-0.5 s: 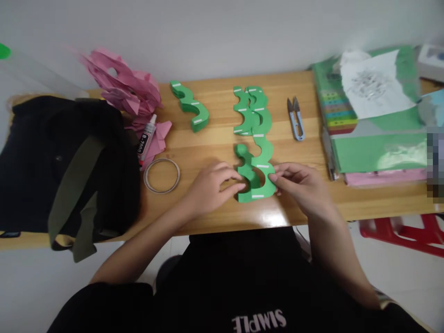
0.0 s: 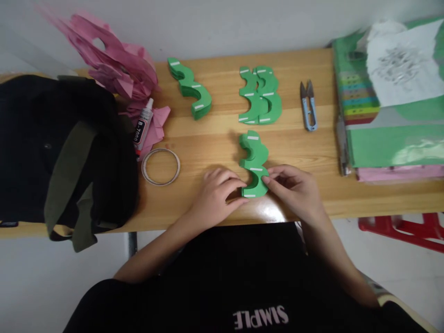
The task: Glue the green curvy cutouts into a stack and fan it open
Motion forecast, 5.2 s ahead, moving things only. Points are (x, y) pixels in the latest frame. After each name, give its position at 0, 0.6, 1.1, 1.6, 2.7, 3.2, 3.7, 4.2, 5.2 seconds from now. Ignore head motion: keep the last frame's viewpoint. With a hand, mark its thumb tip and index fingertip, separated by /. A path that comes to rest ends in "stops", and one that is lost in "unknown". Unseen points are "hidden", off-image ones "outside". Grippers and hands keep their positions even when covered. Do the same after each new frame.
single green curvy cutout: (256, 167) (254, 168) (249, 166) (252, 165) (250, 165) (250, 164) (250, 166) (250, 164) (248, 162)
left hand: (249, 197)/(245, 188) (246, 195)/(246, 187) (244, 192)/(244, 189) (242, 192)/(244, 190) stops
right hand: (262, 180)/(265, 175) (260, 179)/(262, 175) (257, 177)/(253, 172) (257, 165)/(257, 171) (254, 163)/(255, 170) (256, 167)/(254, 168) (257, 175)/(251, 171) (254, 162)/(258, 149) (250, 162)/(245, 164)

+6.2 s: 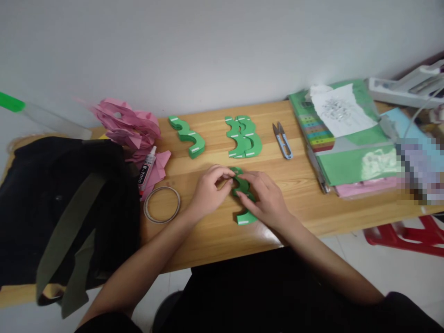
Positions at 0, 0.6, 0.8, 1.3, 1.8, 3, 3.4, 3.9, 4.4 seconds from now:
stack of green curvy cutouts: (241, 194) (239, 196) (240, 200) (244, 206) (245, 210) stops
single green curvy cutout: (241, 193) (239, 196) (240, 199) (244, 205) (245, 209) stops
left hand: (228, 181)/(235, 178) (228, 179)/(233, 176) (228, 180)/(234, 177) (230, 181)/(234, 182) (231, 183)/(237, 186) (233, 186)/(238, 185) (241, 189)/(241, 190) stops
right hand: (240, 192)/(235, 180) (242, 190)/(231, 184) (242, 193)/(231, 189) (237, 186)/(236, 174) (241, 185)/(236, 174) (252, 189)/(253, 175) (248, 194)/(243, 185) stops

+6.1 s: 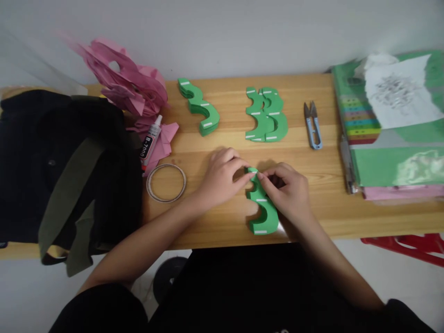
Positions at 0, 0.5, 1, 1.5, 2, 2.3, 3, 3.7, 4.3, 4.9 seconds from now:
left hand: (252, 173)/(249, 168) (248, 168)/(247, 170) (241, 164)/(247, 165) (244, 190)/(254, 181) (253, 192)/(260, 180) (253, 204)/(253, 199) (251, 189)/(246, 184) (248, 198)/(255, 192) stops
right hand: (260, 175)/(262, 181) (258, 176)/(262, 181) (265, 211)/(264, 186) (255, 243)/(252, 204) (270, 232)/(270, 191) (266, 230)/(262, 192) (275, 218)/(266, 199) (262, 190)/(256, 185) (257, 184)/(259, 182) (265, 183)/(259, 183)

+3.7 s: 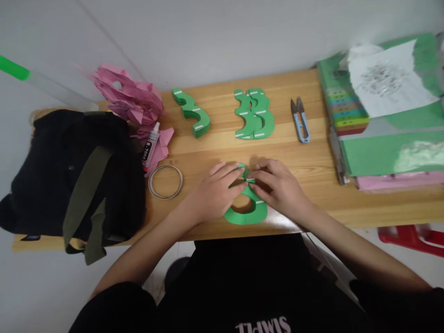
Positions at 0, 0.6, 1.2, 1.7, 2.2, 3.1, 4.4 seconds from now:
stack of green curvy cutouts: (248, 195) (248, 196) (247, 194) (245, 187) (244, 185) (244, 184) (246, 181)
left hand: (238, 192)/(246, 186) (240, 190)/(245, 187) (239, 189)/(246, 186) (230, 189)/(246, 183) (249, 231)/(253, 202) stops
right hand: (251, 184)/(246, 180) (247, 178)/(250, 177) (253, 177)/(249, 178) (279, 178)/(281, 182) (254, 195)/(256, 199) (252, 192)/(258, 197) (271, 185)/(274, 186)

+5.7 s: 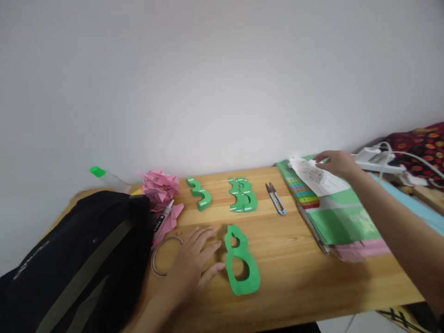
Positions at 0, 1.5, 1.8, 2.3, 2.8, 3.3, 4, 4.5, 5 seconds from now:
left hand: (220, 265)/(221, 246) (244, 274)/(245, 243) (239, 258)/(244, 243) (235, 239)/(232, 228) (233, 242)/(233, 240) stops
right hand: (316, 163)/(316, 165) (267, 321)/(247, 276) (265, 332)/(248, 280) (238, 232)/(239, 237) (236, 231)/(236, 235) (235, 233)/(236, 235) (235, 232)/(236, 235) (235, 232)/(239, 233) (255, 215)/(254, 217)

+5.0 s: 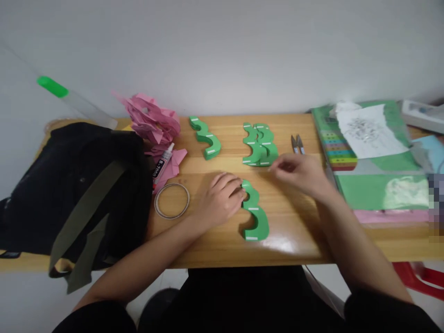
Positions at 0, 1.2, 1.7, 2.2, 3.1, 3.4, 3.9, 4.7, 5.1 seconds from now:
stack of green curvy cutouts: (254, 210) (254, 212) (252, 199) stops
left hand: (243, 196)/(245, 195) (246, 213)/(247, 205) (246, 201)/(245, 194) (245, 197)/(245, 197) (246, 197)/(243, 199) (245, 197)/(242, 199) (246, 197)/(244, 198) (245, 198)/(245, 198) (244, 203)/(249, 198)
right hand: (275, 171)/(274, 173) (355, 123)/(353, 124) (339, 136)/(334, 133) (251, 200)/(253, 202) (254, 203)/(248, 202) (254, 203)/(248, 204) (256, 202)/(262, 202) (376, 120)/(374, 123) (291, 181)/(288, 179)

